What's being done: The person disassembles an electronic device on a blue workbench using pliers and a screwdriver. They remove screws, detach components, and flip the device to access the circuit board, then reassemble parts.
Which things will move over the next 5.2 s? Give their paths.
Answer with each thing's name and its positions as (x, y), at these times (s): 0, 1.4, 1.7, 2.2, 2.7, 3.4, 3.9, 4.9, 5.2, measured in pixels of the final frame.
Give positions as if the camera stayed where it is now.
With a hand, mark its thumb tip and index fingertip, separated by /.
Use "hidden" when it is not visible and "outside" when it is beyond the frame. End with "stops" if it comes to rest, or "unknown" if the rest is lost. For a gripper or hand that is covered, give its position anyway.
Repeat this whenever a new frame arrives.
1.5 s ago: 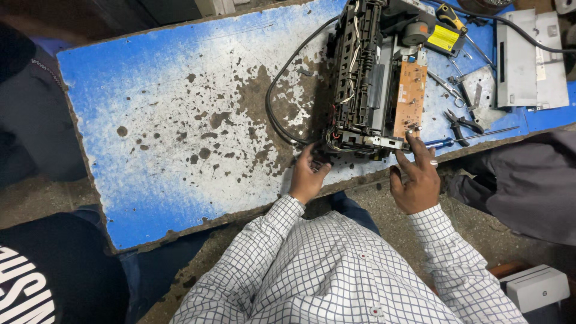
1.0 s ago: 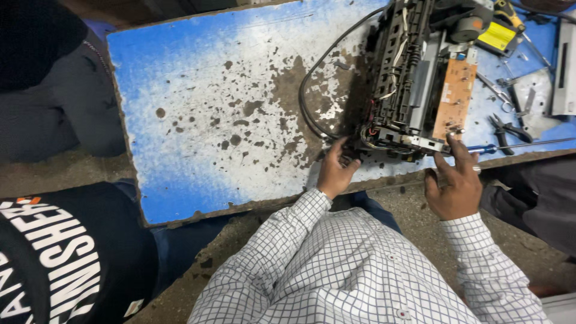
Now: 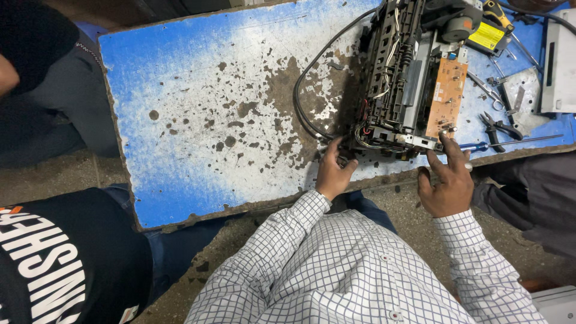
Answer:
left hand: (357, 163)/(339, 138) (355, 159)/(343, 137) (354, 151)/(349, 126) (358, 142)/(367, 110) (360, 142)/(369, 110) (347, 143)/(370, 110) (347, 139)/(370, 110) (303, 159)/(308, 135) (283, 184)/(286, 165)

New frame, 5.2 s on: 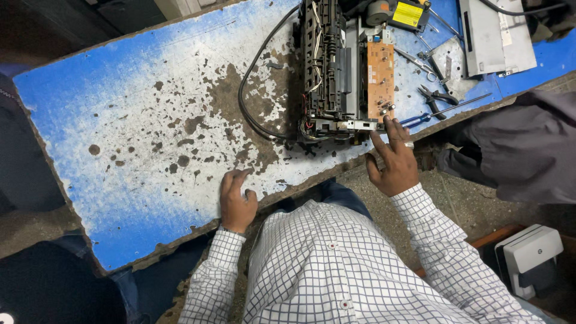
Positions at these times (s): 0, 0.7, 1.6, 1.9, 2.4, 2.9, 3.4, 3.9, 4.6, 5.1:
left hand: (248, 190)/(247, 171) (351, 161)/(322, 127) (341, 165)/(298, 178) (348, 179)/(304, 193) (352, 185)/(317, 187) (351, 180)/(313, 179) (352, 190)/(315, 190) (355, 179)/(323, 181) (355, 177)/(321, 179) (358, 168)/(325, 171)
right hand: (371, 158)/(372, 132) (385, 163)/(376, 141) (404, 145)/(388, 140) (424, 137)/(404, 135) (442, 138)/(419, 138) (446, 139)/(423, 139) (446, 143)/(421, 143) (450, 137)/(424, 136) outside outside

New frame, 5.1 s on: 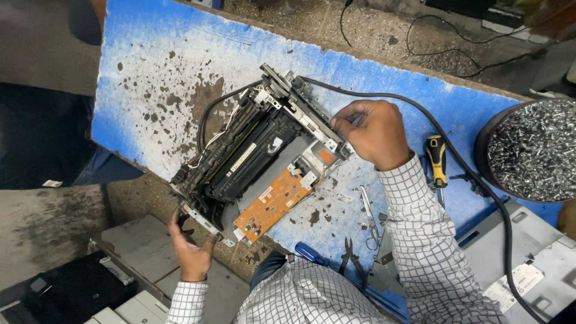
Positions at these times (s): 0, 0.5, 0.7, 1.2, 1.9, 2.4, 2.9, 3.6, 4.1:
black power cord: (213, 103) (213, 103) (213, 103) (213, 103) (213, 103) (209, 89) (228, 72) (235, 65) (247, 61)
left hand: (215, 231)/(179, 211) (220, 230)/(182, 210) (222, 231)/(182, 210) (223, 230)/(181, 209) (212, 231)/(173, 203) (193, 159)/(199, 150) (214, 142)/(221, 147) (217, 137)/(221, 144) (222, 135)/(227, 140)
right hand: (336, 124)/(339, 121) (338, 126)/(338, 123) (340, 124)/(340, 120) (343, 129)/(346, 120) (253, 266)/(257, 246) (183, 261)/(184, 243) (195, 236)/(204, 222) stops

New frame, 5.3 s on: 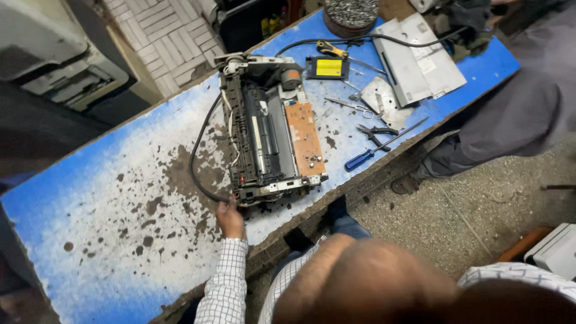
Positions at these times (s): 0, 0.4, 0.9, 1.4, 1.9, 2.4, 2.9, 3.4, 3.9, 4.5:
black power cord: (198, 140) (187, 149) (201, 137) (200, 138) (200, 143) (192, 144) (191, 154) (189, 160) stops
left hand: (227, 194)/(229, 191) (226, 200)/(232, 200) (231, 191)/(233, 189) (240, 190)/(242, 199) (244, 190)/(247, 199) (237, 183)/(235, 185) (242, 188)/(242, 194) (240, 189)/(243, 196) (244, 191)/(244, 196) (254, 188)/(253, 202)
right hand: (357, 266)/(348, 259) (310, 197)/(304, 186) (309, 209)/(302, 183) (310, 208)/(304, 184) (313, 206)/(305, 186) (317, 205)/(308, 184) (319, 205)/(306, 180) (320, 189)/(314, 175) stops

